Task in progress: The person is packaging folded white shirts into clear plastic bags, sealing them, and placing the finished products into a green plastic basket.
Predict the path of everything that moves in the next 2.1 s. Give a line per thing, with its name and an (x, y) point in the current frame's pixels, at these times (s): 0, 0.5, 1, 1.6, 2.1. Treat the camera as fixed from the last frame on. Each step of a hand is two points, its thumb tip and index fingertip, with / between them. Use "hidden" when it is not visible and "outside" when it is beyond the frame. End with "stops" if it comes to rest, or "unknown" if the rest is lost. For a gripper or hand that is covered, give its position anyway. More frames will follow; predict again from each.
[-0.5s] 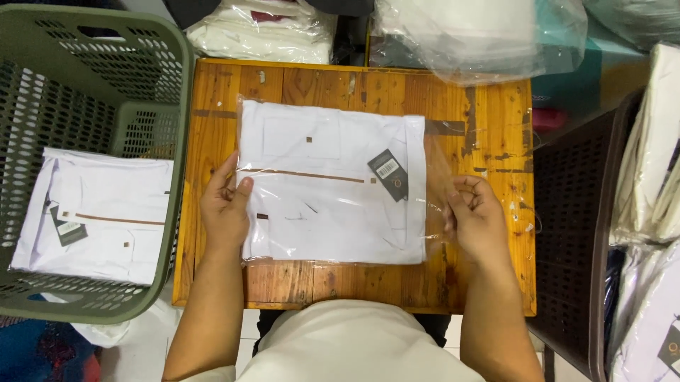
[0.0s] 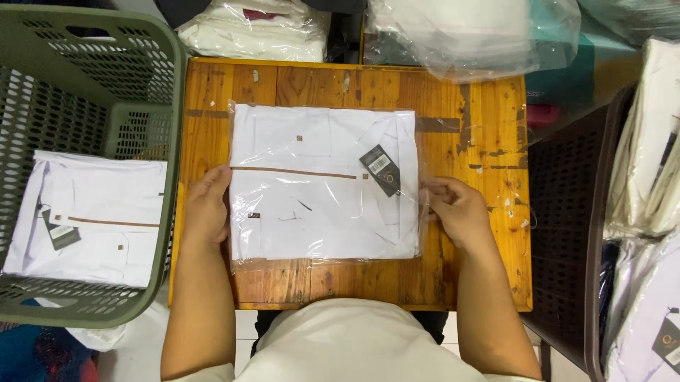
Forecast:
clear plastic bag: (329, 184) (330, 186) (198, 190) (320, 215) (323, 230)
folded white shirt with brown stripe and black tag: (324, 183) (340, 184) (387, 179) (395, 186) (395, 186)
left hand: (222, 168)/(230, 161) (227, 170)/(235, 162) (102, 182)/(104, 187) (307, 208)/(263, 168) (319, 249)/(309, 233)
right hand: (425, 194)/(427, 181) (413, 184)/(420, 180) (465, 172)/(471, 174) (324, 305)/(311, 253) (309, 274)/(323, 257)

